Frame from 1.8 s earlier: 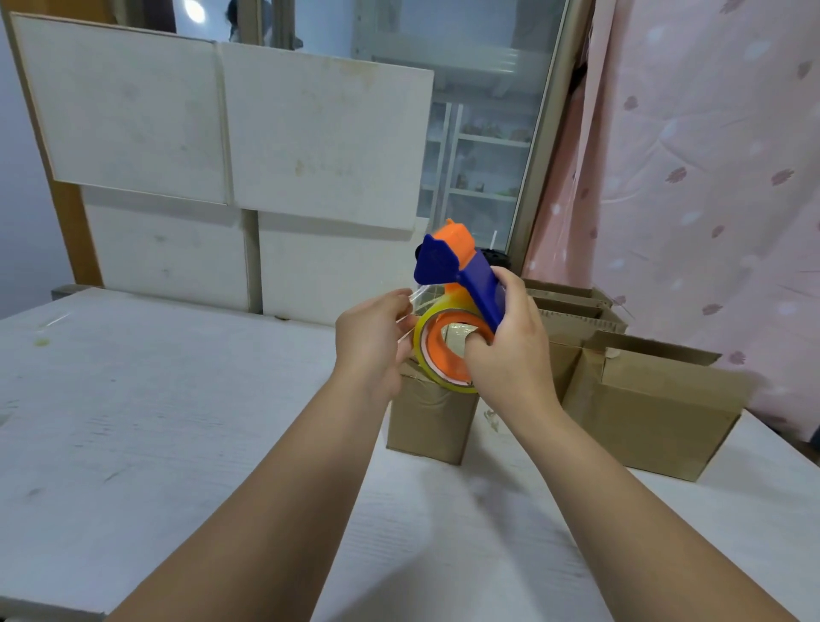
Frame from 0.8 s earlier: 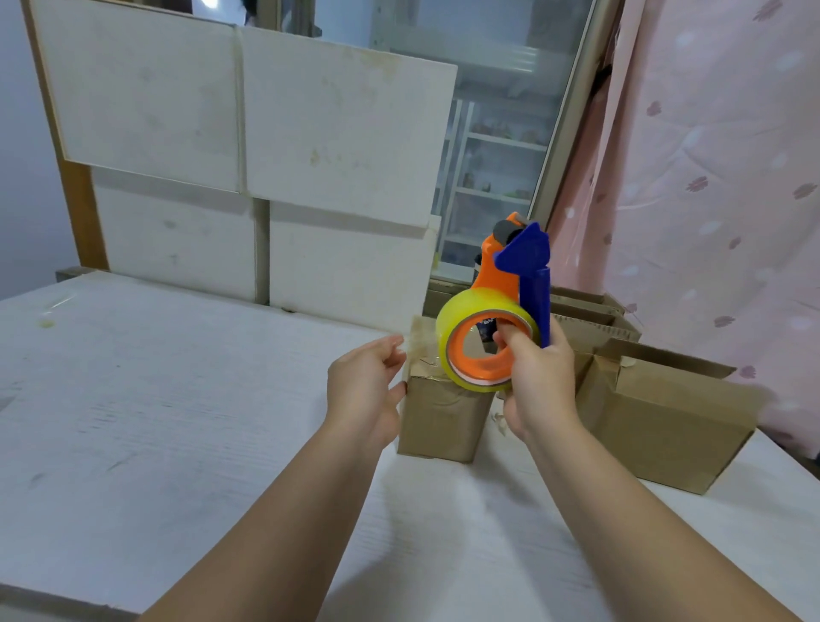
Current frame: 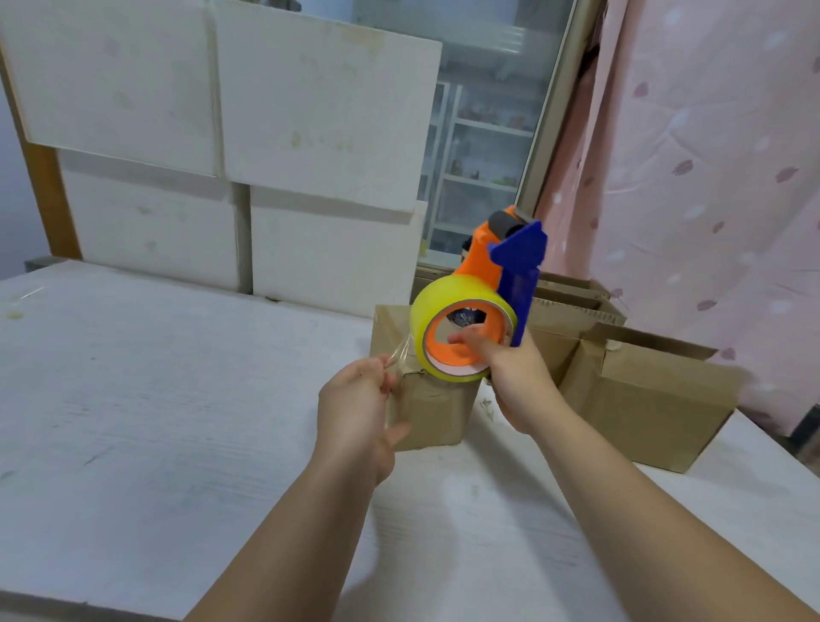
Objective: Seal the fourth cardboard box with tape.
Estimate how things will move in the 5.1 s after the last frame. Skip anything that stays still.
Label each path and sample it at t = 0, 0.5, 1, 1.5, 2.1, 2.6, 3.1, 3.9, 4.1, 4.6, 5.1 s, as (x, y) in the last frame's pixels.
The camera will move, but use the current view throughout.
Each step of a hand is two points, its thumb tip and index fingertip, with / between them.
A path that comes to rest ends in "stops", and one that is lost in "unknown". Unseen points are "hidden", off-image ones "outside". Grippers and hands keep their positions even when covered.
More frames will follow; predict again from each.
orange and blue tape dispenser with yellow roll: (479, 295) (498, 297) (484, 296) (480, 294) (479, 294) (486, 292) (491, 302) (528, 352) (532, 352) (522, 369) (510, 369)
small brown cardboard box: (423, 387) (423, 387) (423, 387) (423, 387) (423, 387) (423, 387) (423, 387) (423, 387) (423, 387) (442, 372) (437, 368)
left hand: (383, 368)/(400, 358) (393, 374)/(402, 357) (391, 376)/(401, 380) (370, 389)/(346, 345) (412, 370)/(411, 366) (421, 366)/(416, 361) (424, 370)/(419, 353) (423, 372)/(420, 370) (424, 369)/(420, 367) (439, 386)/(439, 352) (447, 387)/(434, 356)
right hand: (459, 326)/(463, 306) (482, 343)/(490, 310) (483, 332)/(490, 288) (483, 328)/(487, 294) (465, 327)/(479, 294) (487, 338)/(482, 295) (497, 330)/(493, 287) (542, 376)/(530, 339) (544, 385)/(531, 342) (513, 399)/(518, 365) (507, 394)/(531, 332)

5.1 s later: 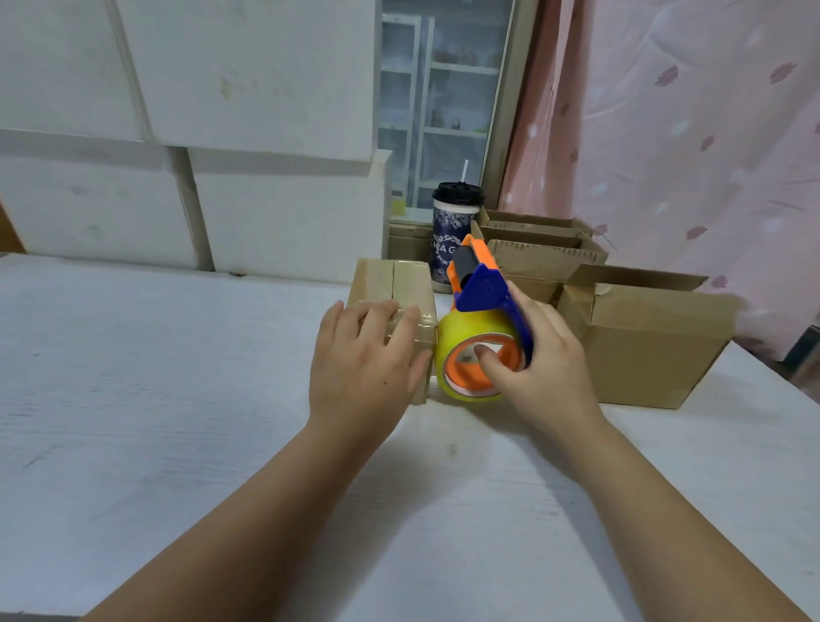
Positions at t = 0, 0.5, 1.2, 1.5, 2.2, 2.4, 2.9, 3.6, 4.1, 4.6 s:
orange and blue tape dispenser with yellow roll: (482, 321) (503, 314) (500, 330) (486, 334) (473, 363) (471, 354) (465, 313) (483, 406) (517, 426) (512, 403)
small brown cardboard box: (393, 326) (391, 324) (367, 329) (355, 328) stops
left hand: (415, 346)/(399, 314) (429, 337)/(407, 329) (392, 324)/(378, 312) (380, 317)/(366, 308) (380, 331)/(365, 303) (412, 368)/(377, 294) (411, 340)/(405, 292) (421, 394)/(412, 331) (386, 346)/(421, 284) (368, 328)/(390, 300)
right hand: (480, 347)/(503, 278) (490, 336)/(518, 283) (524, 344)/(509, 282) (509, 342)/(482, 250) (495, 340)/(434, 282) (490, 320)/(424, 282) (467, 268)/(430, 275) (509, 403)/(485, 402) (534, 439)/(510, 437) (526, 401)/(519, 391)

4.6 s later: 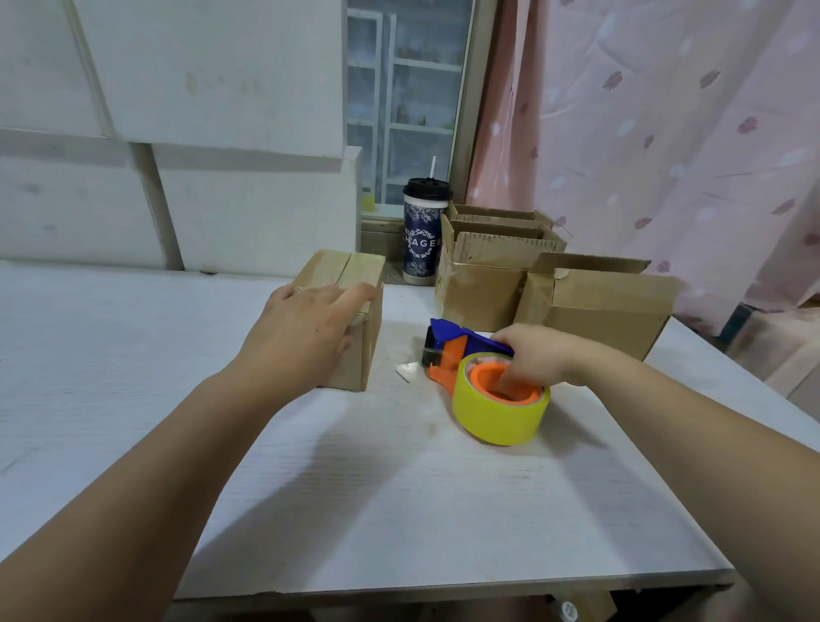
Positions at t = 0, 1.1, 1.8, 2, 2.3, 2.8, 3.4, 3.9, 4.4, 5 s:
left hand: (348, 318)/(368, 290) (332, 311)/(373, 258) (269, 314)/(291, 294) (283, 322)/(299, 294) (292, 319)/(298, 298) (292, 320)/(316, 294) (290, 318)/(309, 296) (301, 328)/(311, 303) (303, 306)/(314, 327) (293, 301)/(305, 338)
right hand: (497, 380)/(491, 372) (435, 323)/(391, 289) (395, 318)/(361, 292) (396, 324)/(361, 303) (399, 327)/(363, 312) (387, 325)/(352, 314) (382, 322)/(355, 309) (382, 327)/(357, 314) (383, 336)/(354, 320) (360, 329)/(355, 324)

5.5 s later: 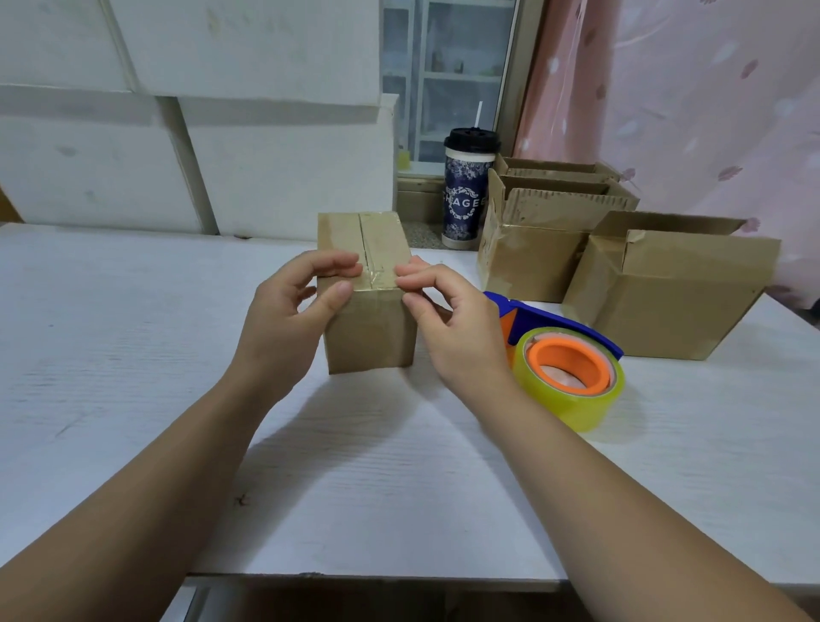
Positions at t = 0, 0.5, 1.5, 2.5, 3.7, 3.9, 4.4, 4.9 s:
small brown cardboard box: (366, 294) (367, 293) (372, 288) (368, 285) (359, 199) (335, 203) (361, 211) (389, 242)
left hand: (348, 285)/(359, 258) (384, 294)/(367, 276) (333, 297)/(344, 252) (326, 292)/(347, 260) (252, 252)/(271, 201) (280, 230)/(272, 201) (305, 232)/(308, 207) (326, 181)/(356, 207)
right hand: (409, 297)/(399, 289) (406, 294)/(395, 278) (413, 295)/(396, 274) (420, 299)/(393, 275) (371, 309)/(394, 224) (369, 307)/(354, 236) (415, 238)/(420, 170) (417, 274)/(426, 239)

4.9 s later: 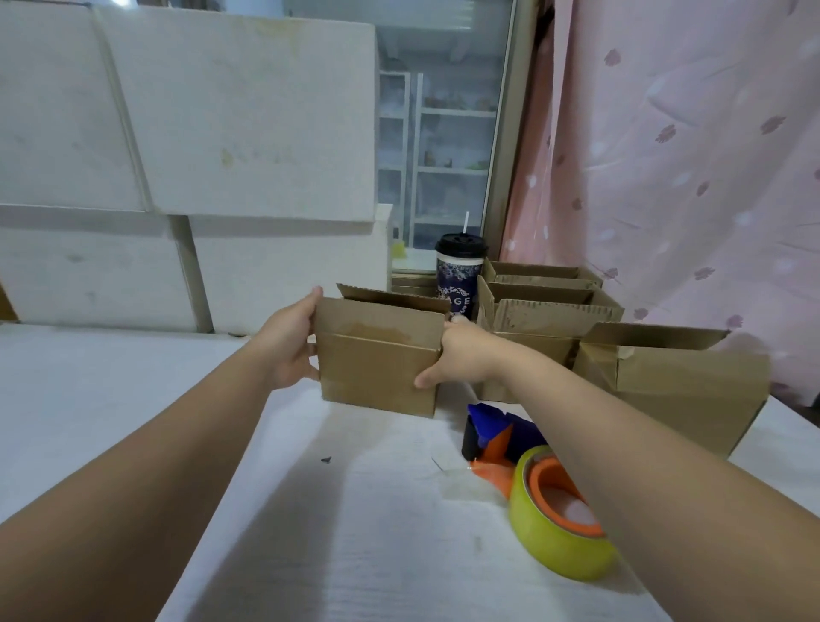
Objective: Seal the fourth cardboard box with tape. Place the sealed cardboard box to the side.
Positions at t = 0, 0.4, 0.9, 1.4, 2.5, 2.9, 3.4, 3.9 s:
small brown cardboard box: (381, 354) (389, 350) (395, 329) (411, 318) (430, 315) stops
small brown cardboard box: (674, 389) (674, 389) (674, 389) (674, 389) (674, 393) (610, 253) (402, 324) (411, 354)
left hand: (321, 292)/(350, 314) (331, 329)/(384, 326) (329, 298)/(343, 283) (392, 289)/(354, 252) (675, 294)/(616, 344) (550, 241)/(506, 212) (286, 319)/(326, 298) (340, 345)/(361, 330)
right hand: (410, 382)/(419, 342) (428, 392)/(408, 312) (451, 337)/(456, 278) (429, 329)/(483, 274) outside/(759, 364) (753, 232)/(702, 225) (496, 283)/(462, 318) (456, 320)/(477, 313)

